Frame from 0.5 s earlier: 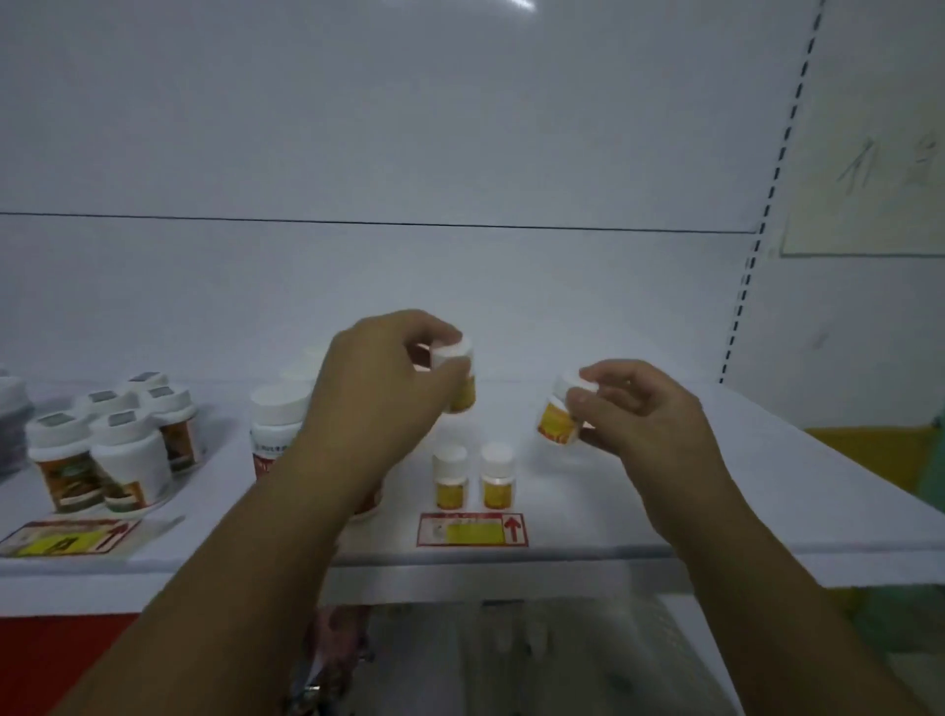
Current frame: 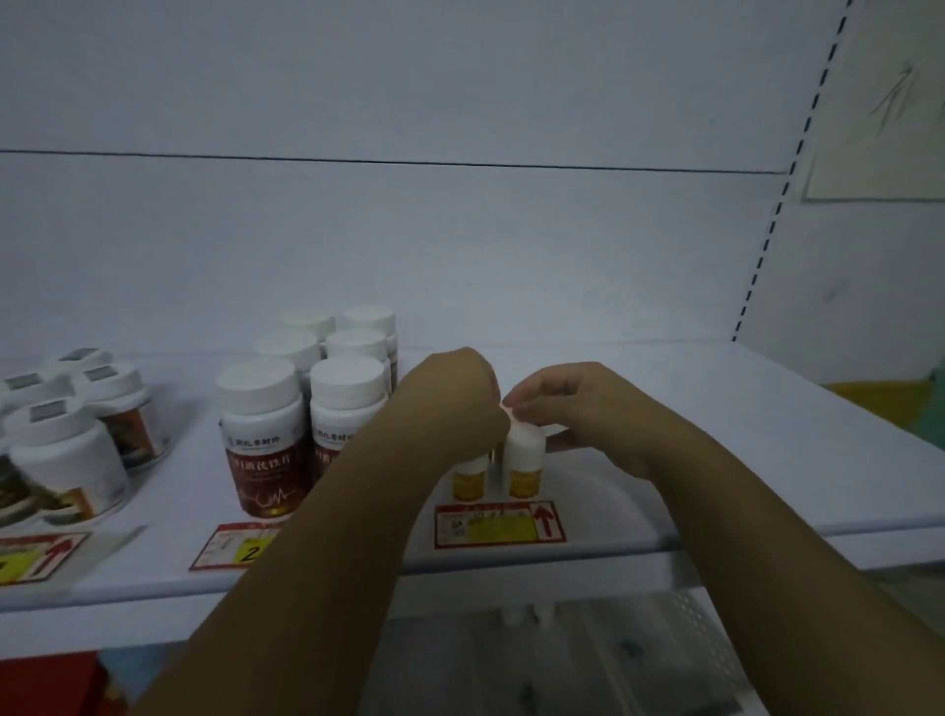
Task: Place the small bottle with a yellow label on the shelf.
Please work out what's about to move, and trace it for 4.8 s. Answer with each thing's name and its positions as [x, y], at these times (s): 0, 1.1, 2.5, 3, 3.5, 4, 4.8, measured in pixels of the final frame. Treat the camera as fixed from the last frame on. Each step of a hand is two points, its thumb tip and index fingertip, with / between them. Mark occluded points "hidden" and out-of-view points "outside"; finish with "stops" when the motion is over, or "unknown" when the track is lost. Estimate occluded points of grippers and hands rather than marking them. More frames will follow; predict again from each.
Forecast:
small white bottle with yellow label: hidden hidden [522, 616] outside hidden hidden [483, 335]
small white bottle with yellow label: hidden hidden [552, 619] outside hidden hidden [554, 346]
left hand: [497, 406]/[494, 397] outside [529, 628]/[527, 605] outside unknown
right hand: [511, 411]/[500, 409] outside [543, 625]/[546, 597] outside unknown

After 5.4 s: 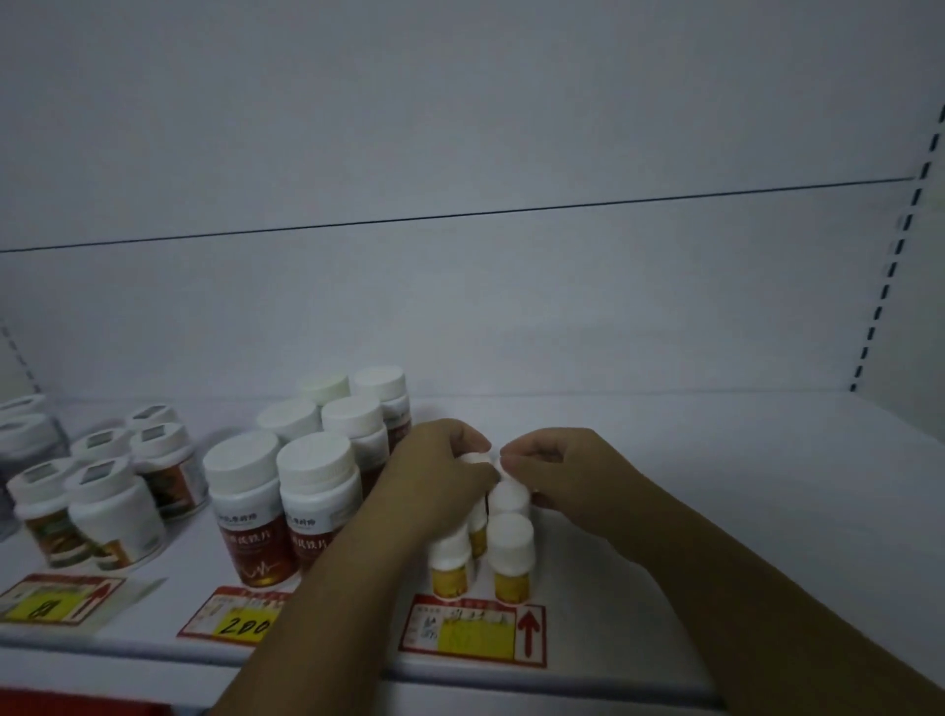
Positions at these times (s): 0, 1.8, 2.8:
left hand: [494, 463]/[497, 447] [159, 403]/[216, 374] [237, 476]/[237, 396]
right hand: [499, 455]/[491, 459] [578, 415]/[568, 386] [367, 372]/[375, 399]

